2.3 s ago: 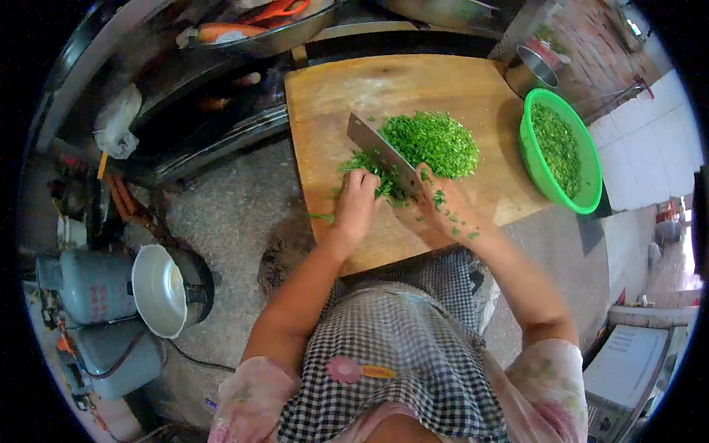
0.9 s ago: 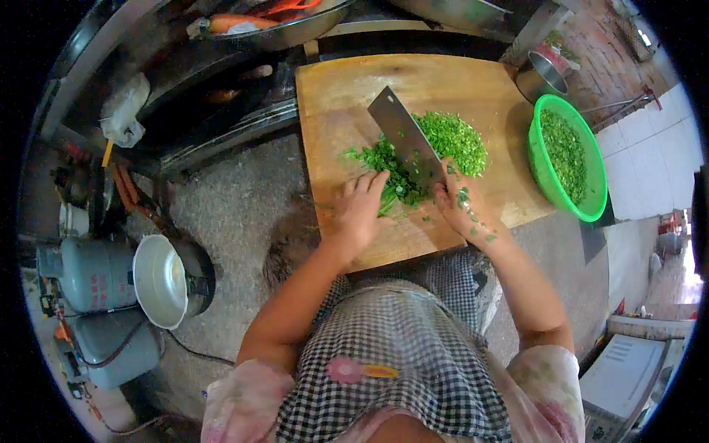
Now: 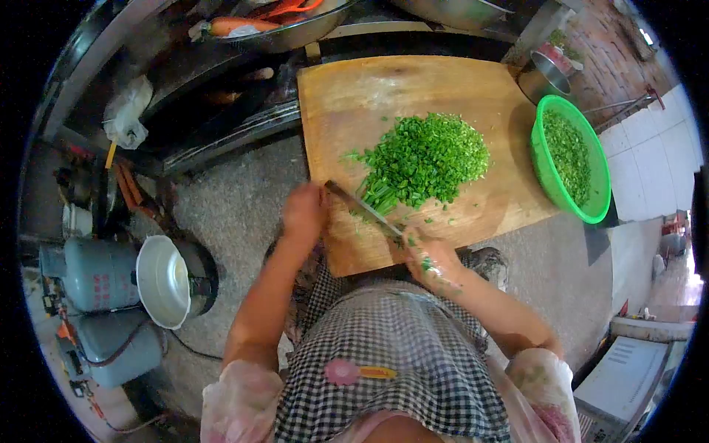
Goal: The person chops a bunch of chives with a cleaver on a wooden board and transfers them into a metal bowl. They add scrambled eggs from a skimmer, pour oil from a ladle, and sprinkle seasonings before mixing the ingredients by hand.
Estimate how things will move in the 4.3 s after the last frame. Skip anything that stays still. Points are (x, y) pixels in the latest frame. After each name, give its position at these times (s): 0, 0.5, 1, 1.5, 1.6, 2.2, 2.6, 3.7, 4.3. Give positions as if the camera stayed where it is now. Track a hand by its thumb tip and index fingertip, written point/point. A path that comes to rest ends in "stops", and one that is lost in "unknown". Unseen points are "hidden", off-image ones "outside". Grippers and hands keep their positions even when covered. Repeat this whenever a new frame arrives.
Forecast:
cleaver with wooden handle: (366, 208) (402, 177) (376, 173) (374, 166) (371, 180) (377, 178) (379, 163) (347, 156) (363, 174)
left hand: (325, 198)/(323, 192) (395, 205)/(381, 193) (385, 219)/(386, 210) (375, 220)/(379, 214) (374, 220)/(377, 215) (336, 228)/(334, 199) (332, 226)/(330, 216) (322, 227)/(318, 222) (368, 219)/(361, 212)
right hand: (411, 257)/(409, 236) (438, 227)/(437, 208) (406, 214)/(411, 192) (404, 221)/(413, 193) (399, 229)/(407, 204) (399, 225)/(409, 205) (406, 228)/(415, 197) (373, 204)/(384, 170) (397, 227)/(403, 202)

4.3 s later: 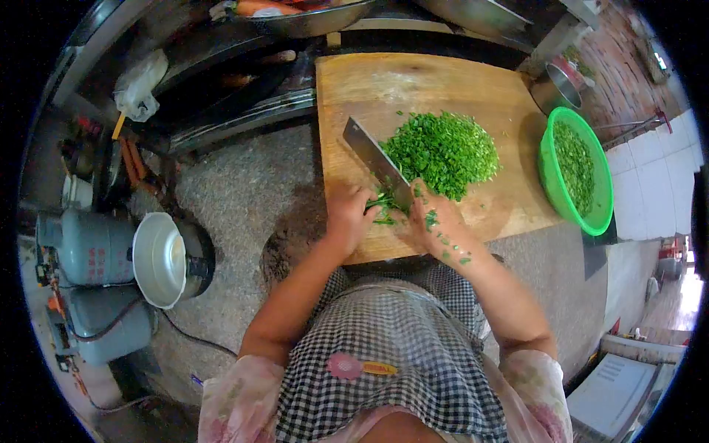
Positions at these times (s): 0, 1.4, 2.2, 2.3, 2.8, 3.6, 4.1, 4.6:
cleaver with wooden handle: (378, 162) (420, 163) (514, 168) (522, 161) (507, 149) (524, 146) (466, 135) (506, 145)
bunch of green chives: (439, 157) (457, 148) (442, 156) (442, 156) (442, 156) (442, 156) (435, 159) (437, 159)
small clump of chive scraps: hidden (359, 116) (364, 89) stops
left hand: (377, 209)/(371, 201) (352, 115)/(349, 115) (344, 170)/(342, 167) (340, 130)/(340, 128) (411, 165)/(407, 158) (351, 154)/(346, 152) (381, 114)/(382, 108) (401, 112)/(404, 95)
right hand: (408, 218)/(415, 193) (445, 195)/(450, 175) (524, 202)/(529, 195) (532, 193)/(536, 187) (520, 183)/(529, 167) (534, 175)/(534, 173) (495, 176)/(493, 166) (523, 182)/(521, 182)

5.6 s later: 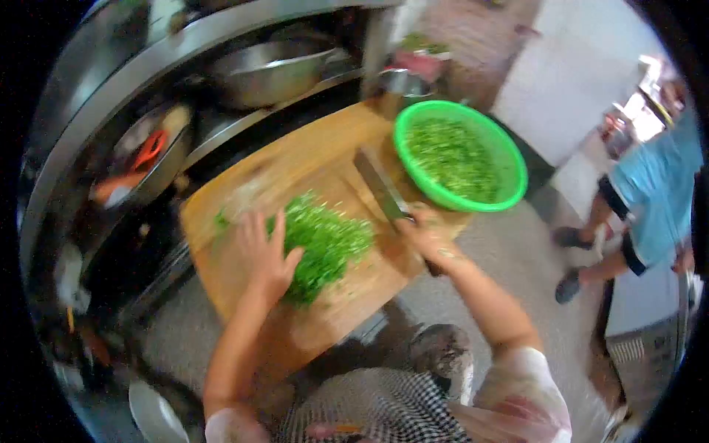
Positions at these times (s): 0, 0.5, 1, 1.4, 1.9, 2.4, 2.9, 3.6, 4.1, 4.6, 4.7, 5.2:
cleaver with wooden handle: (382, 187) (362, 190) stops
bunch of green chives: (319, 244) (319, 244) (319, 244) (319, 244) (319, 244) (319, 244) (319, 244) (319, 244) (319, 244) (298, 255) (301, 258) (299, 267)
round metal bowl: hidden outside outside outside outside outside (263, 10) (382, 245) (438, 349) (396, 334) (398, 335) (387, 336)
left hand: (297, 250)/(279, 211) (256, 231)/(239, 194) (158, 242)/(142, 214) (72, 238)/(56, 214) (71, 166)/(61, 148) outside (219, 51)/(217, 31) (290, 322)/(273, 254) (392, 372)/(400, 374) (369, 359)/(371, 352) (369, 353)/(370, 347) (355, 357)/(357, 346)
right hand: (401, 221)/(402, 218) (424, 192)/(426, 182) (468, 168)/(474, 172) (455, 157)/(455, 154) (420, 184)/(417, 174) (471, 273)/(464, 257) (466, 264)/(458, 250) (451, 251)/(444, 242) (488, 317)/(492, 306) (302, 252)/(306, 217) (310, 254)/(314, 228) (358, 322)/(356, 301)

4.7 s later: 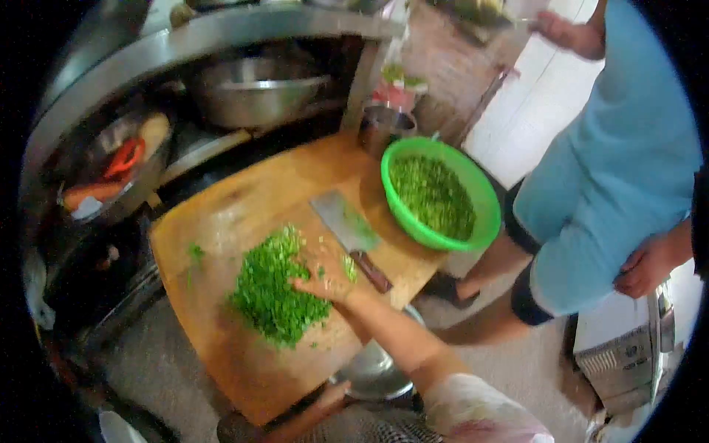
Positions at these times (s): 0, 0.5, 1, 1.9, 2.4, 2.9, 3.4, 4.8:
round metal bowl: (377, 363) (368, 364) (364, 367) (366, 365) (368, 364) (364, 371) (364, 374) (370, 366)
scrambled egg pieces: (479, 9) (479, 9) (479, 9) (479, 9) (355, 307) (349, 348) (368, 380) (355, 375)
left hand: (350, 382)/(349, 376) (339, 387)/(339, 376) (340, 390)/(338, 379) (338, 389)/(334, 376) (340, 391)/(337, 381) (341, 390)/(338, 377) (344, 392)/(343, 378) (343, 392)/(340, 383)
right hand: (292, 286)/(295, 258) (345, 354)/(343, 334) (365, 338)/(361, 319) (395, 315)/(393, 301) (377, 313)/(377, 290) (361, 351)/(361, 339) (398, 359)/(392, 356) (379, 278)/(377, 264)

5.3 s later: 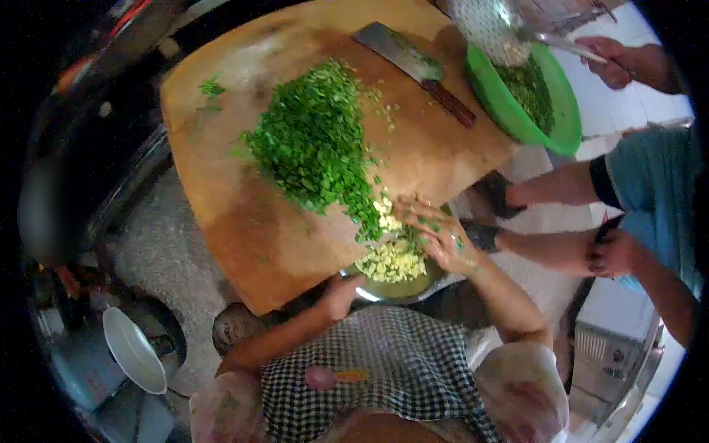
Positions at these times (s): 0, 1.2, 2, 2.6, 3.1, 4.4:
bunch of green chives: (314, 141) (314, 180) (344, 228) (389, 258) stops
scrambled egg pieces: (391, 260) (391, 279) (377, 284) hidden hidden hidden
right hand: (419, 235)/(402, 213) (406, 267)/(401, 254) (334, 228)/(325, 209) (415, 221)/(419, 177) (387, 131)/(405, 97) (408, 131)/(409, 101)

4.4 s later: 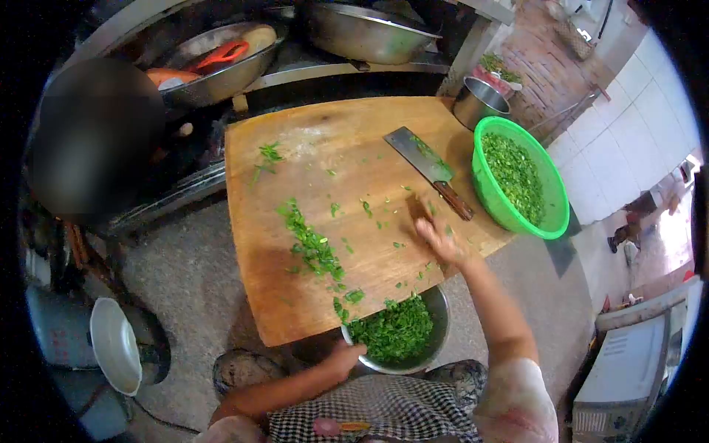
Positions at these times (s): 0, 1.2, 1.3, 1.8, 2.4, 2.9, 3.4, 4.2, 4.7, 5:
cleaver with wooden handle: (420, 156) (420, 156) (420, 156) (420, 156) (420, 156) (420, 156) (420, 156) (426, 161) (389, 163) (389, 163)
bunch of green chives: (391, 329) (385, 341) (390, 335) (389, 333) (390, 332) (390, 337) (400, 336) (400, 306) (308, 220) (309, 220)
round metal bowl: (397, 329) (391, 340) (394, 334) (393, 333) (392, 333) (392, 335) (404, 336) (398, 301) (303, 212) (304, 214)
left hand: (365, 347)/(368, 347) (362, 353)/(366, 344) (362, 355)/(365, 341) (363, 351)/(367, 345) (360, 355)/(366, 343) (368, 351)/(369, 336) (378, 359)/(381, 350) (354, 348)/(351, 323) (284, 276)/(298, 274) (399, 329)/(410, 334)
right hand: (419, 225)/(423, 202) (412, 320)/(392, 303) (427, 278)/(420, 249) (383, 261)/(389, 220) (419, 287)/(417, 246) (392, 316)/(380, 263) (437, 320)/(434, 293) (454, 221)/(459, 214) (436, 202)/(435, 200) (434, 183)/(430, 181)

